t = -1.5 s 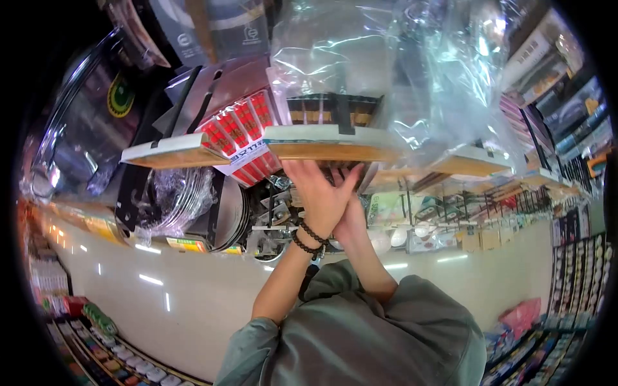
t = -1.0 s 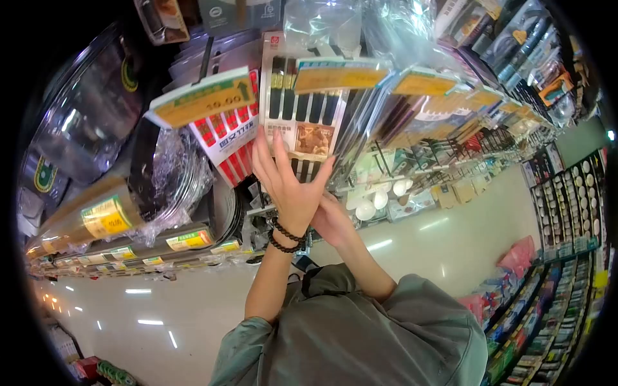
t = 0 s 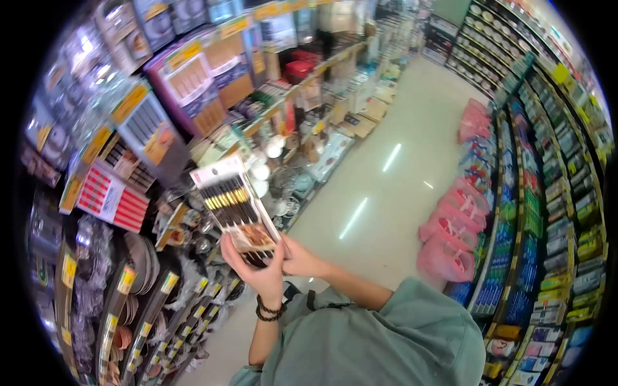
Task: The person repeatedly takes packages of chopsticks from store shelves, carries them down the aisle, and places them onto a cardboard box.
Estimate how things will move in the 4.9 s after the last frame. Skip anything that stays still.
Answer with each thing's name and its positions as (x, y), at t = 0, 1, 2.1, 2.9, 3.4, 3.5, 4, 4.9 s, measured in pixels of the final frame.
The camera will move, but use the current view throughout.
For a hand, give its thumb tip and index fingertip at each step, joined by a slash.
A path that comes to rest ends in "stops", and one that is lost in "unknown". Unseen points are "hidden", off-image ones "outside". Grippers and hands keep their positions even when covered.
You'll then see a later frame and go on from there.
pack of black and gold chopsticks: (241, 220) (457, 190) (450, 81) (448, 53) (450, 48) (451, 45) (448, 40) (451, 33)
left hand: (278, 244)/(227, 233) (453, 182)/(453, 182) (448, 76)/(443, 73) (446, 51)/(443, 50) (449, 46)/(447, 44) (450, 43)/(447, 42) (447, 39)/(444, 38) (450, 32)/(449, 32)
right hand: (268, 263)/(259, 232) (467, 196)/(454, 189) (456, 86)/(450, 85) (451, 52)/(449, 55) (452, 48)/(451, 50) (453, 46)/(451, 47) (450, 40)/(448, 41) (453, 33)/(452, 34)

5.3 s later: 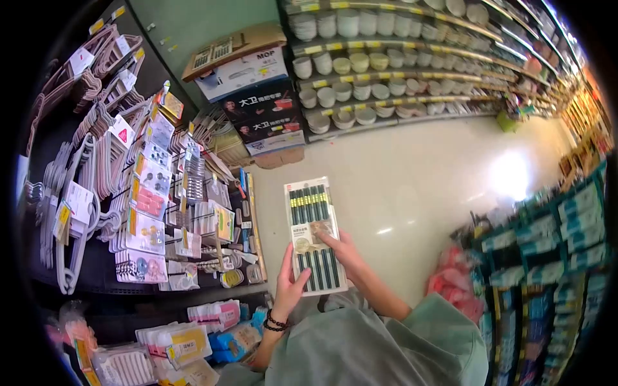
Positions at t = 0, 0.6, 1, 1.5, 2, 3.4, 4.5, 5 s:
pack of black and gold chopsticks: (315, 236) (275, 107) (263, 71) (250, 41) (247, 42) (240, 43) stops
left hand: (309, 270)/(291, 243) (257, 117)/(252, 108) (250, 74)/(245, 70) (245, 43)/(238, 38) (223, 44)/(221, 42) (221, 51)/(219, 46) stops
right hand: (321, 233)/(315, 228) (274, 94)/(275, 98) (262, 62)/(267, 58) (249, 33)/(252, 30) (240, 40)/(241, 35) (233, 43)/(234, 37) stops

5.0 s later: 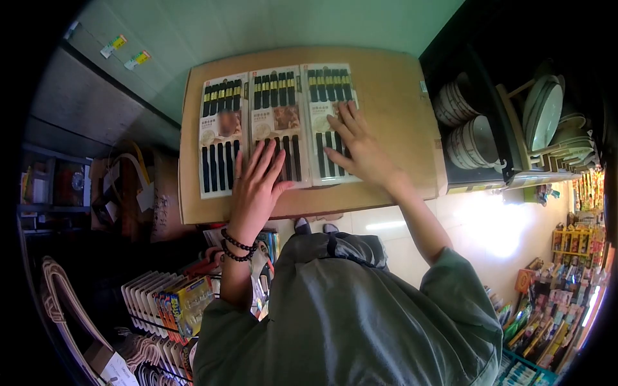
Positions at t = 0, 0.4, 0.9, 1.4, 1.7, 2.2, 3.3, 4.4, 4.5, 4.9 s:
left hand: (290, 183)/(282, 151) (288, 184)/(280, 152) (231, 183)/(219, 165) (235, 182)/(227, 165) (339, 214)/(345, 201) (402, 309)/(407, 302) outside unknown

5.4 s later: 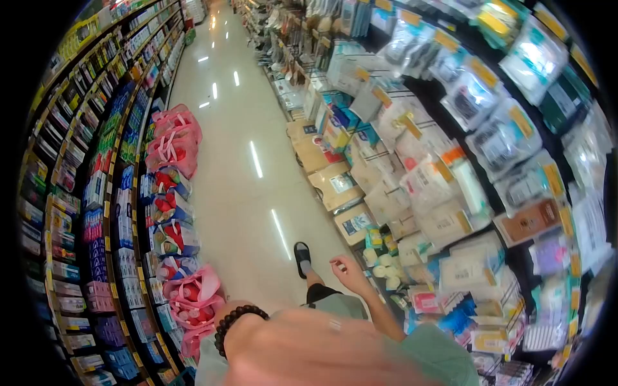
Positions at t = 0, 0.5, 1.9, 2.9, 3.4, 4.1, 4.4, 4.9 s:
left hand: outside (291, 14)/(293, 19) (198, 102)/(198, 103) (224, 35)/(225, 35) (241, 17)/(242, 17) outside stops
right hand: (333, 266)/(332, 262) (284, 160)/(283, 159) (221, 48)/(220, 49) (241, 22)/(242, 21) (249, 7)/(252, 7) outside outside outside

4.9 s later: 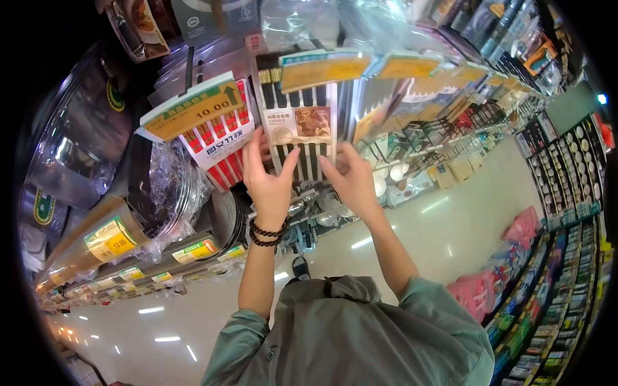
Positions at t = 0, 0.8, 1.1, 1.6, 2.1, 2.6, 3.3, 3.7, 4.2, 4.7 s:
pack of black and gold chopsticks: (298, 124) (317, 155) (315, 146) (327, 183) (392, 232) (473, 248) (521, 260) (540, 222) (543, 203) (545, 178)
left hand: (291, 152)/(261, 129) (297, 176)/(274, 156) (297, 170)/(275, 150) (313, 214)/(287, 190) (352, 253)/(345, 230) (435, 258)/(438, 244) (498, 256)/(501, 252) (526, 222)/(527, 220) (528, 198)/(527, 197) (537, 163)/(536, 164)
right hand: (323, 161)/(331, 158) (339, 180)/(331, 168) (335, 173)/(327, 155) (347, 209)/(341, 188) (418, 194)/(411, 180) (489, 231)/(484, 230) (528, 263)/(527, 261) (544, 227)/(543, 227) (548, 211)/(547, 211) (545, 196)/(544, 196)

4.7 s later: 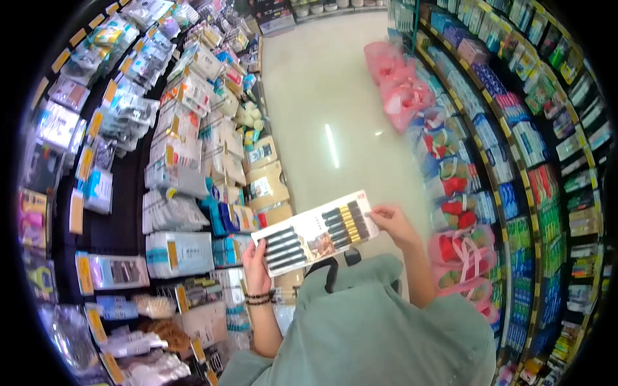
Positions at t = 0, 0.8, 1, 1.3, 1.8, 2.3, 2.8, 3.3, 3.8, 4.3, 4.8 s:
pack of black and gold chopsticks: (315, 234) (291, 70) (294, 57) (294, 40) (286, 11) outside outside outside outside outside outside
left hand: (263, 243)/(266, 235) (256, 76)/(256, 77) (264, 61)/(263, 62) (270, 40)/(267, 41) (262, 16)/(261, 17) outside outside outside outside outside outside
right hand: (372, 215)/(369, 219) (322, 56)/(321, 64) (324, 47)/(324, 51) (323, 37)/(322, 40) (307, 6)/(307, 8) outside outside outside outside outside outside

